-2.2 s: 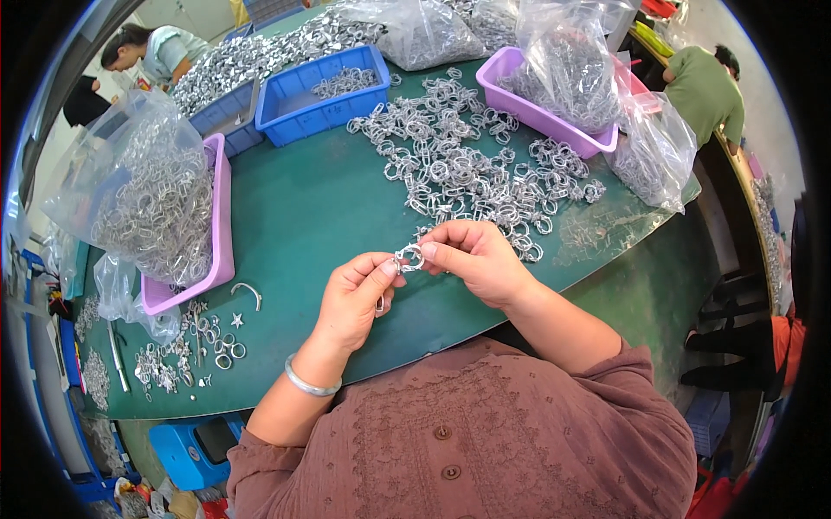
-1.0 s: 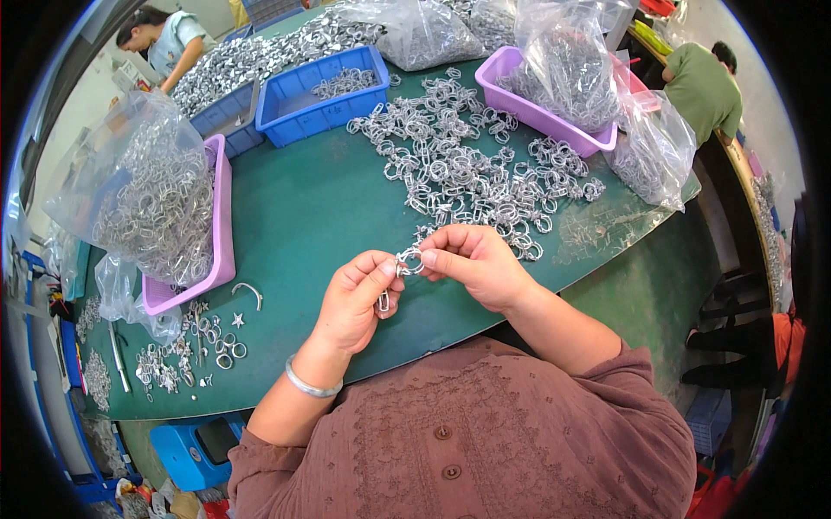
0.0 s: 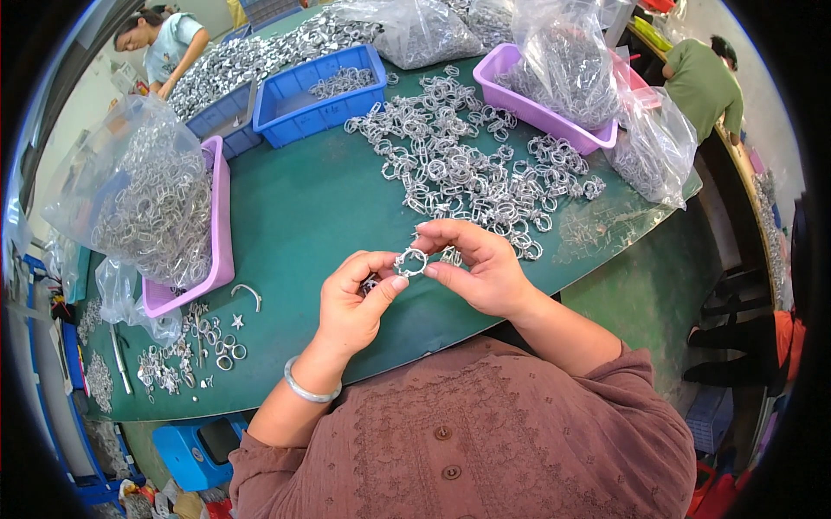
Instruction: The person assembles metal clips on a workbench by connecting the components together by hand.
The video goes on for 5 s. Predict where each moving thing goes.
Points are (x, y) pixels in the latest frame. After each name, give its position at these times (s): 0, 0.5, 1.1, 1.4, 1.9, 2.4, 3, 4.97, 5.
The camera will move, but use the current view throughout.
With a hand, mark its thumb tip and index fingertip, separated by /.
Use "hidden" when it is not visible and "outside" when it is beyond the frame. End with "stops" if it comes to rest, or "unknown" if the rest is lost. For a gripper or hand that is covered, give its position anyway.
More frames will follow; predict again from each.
silver ring clip: (412, 262) (412, 258) (364, 247) (354, 275) hidden hidden hidden hidden hidden
small bunch of silver clips: (370, 283) (373, 283) (364, 284) (356, 294) (368, 280) (370, 287) (373, 296) (365, 282) (365, 283)
left hand: (402, 281)/(401, 261) (403, 276)/(404, 249) (359, 256)/(374, 233) (334, 249)/(364, 242) (392, 267)/(396, 255) (386, 265)/(395, 263) (376, 258)/(396, 263) (399, 280)/(396, 253) (399, 280)/(396, 253)
right hand: (431, 269)/(424, 230) (430, 266)/(424, 226) (443, 241)/(437, 221) (430, 262)/(430, 243) (422, 251)/(424, 245) (423, 251)/(414, 248) (419, 251)/(413, 248) (422, 268)/(412, 221) (422, 269)/(413, 222)

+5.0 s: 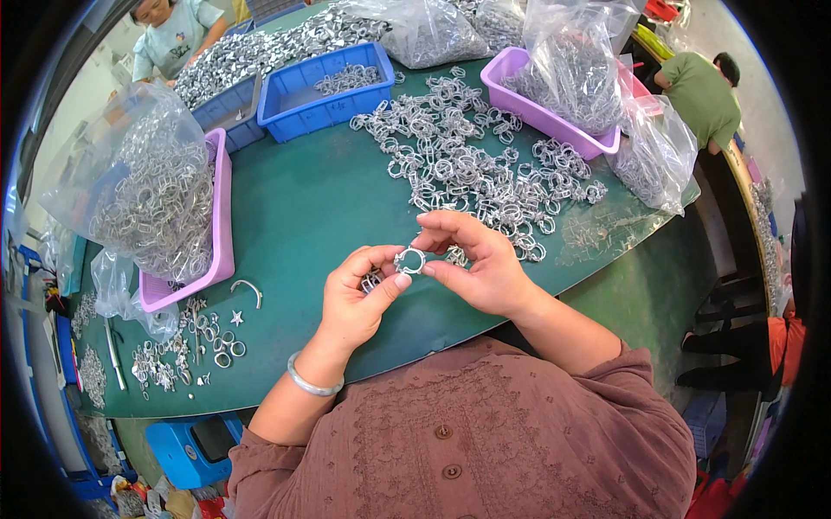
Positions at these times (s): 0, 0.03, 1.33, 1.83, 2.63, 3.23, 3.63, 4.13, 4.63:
silver ring clip: (410, 261) (411, 262) (280, 167) hidden hidden hidden hidden hidden hidden
silver ring clip: hidden hidden hidden hidden (392, 176) (358, 231) (367, 237) (376, 237) hidden
left hand: (406, 279)/(404, 252) (406, 279)/(404, 252) (282, 162)/(281, 138) (93, 121)/(91, 121) (356, 233)/(357, 225) (338, 233)/(360, 218) (344, 242)/(365, 224) (359, 245)/(375, 224) unknown
right hand: (430, 268)/(423, 220) (430, 269)/(424, 222) (468, 257)/(460, 230) (471, 218)/(465, 199) (402, 175)/(389, 165) (378, 246)/(360, 202) (379, 253)/(372, 224) (389, 252)/(382, 225) (642, 111)/(653, 103)

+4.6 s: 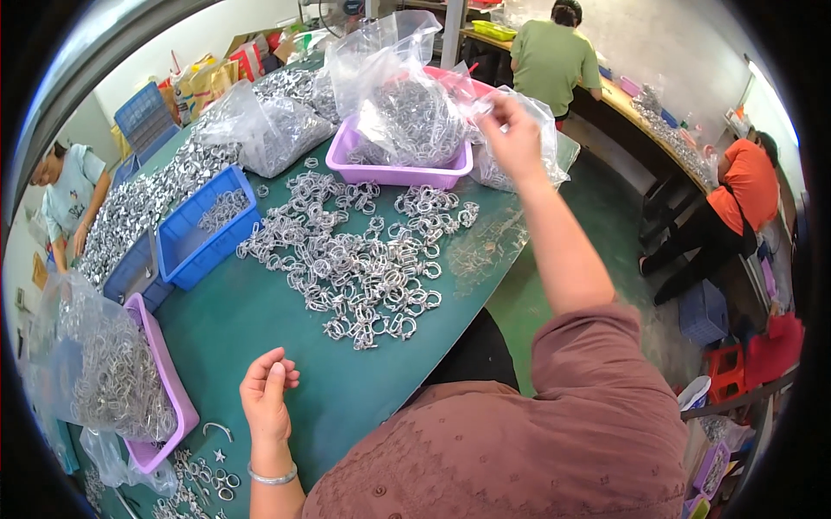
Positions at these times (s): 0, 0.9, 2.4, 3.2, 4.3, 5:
right hand: (472, 119)/(482, 103) (337, 302)/(335, 289) (310, 356)/(302, 354) (304, 362)/(301, 358) (307, 355)/(303, 354) (309, 354)/(306, 357)

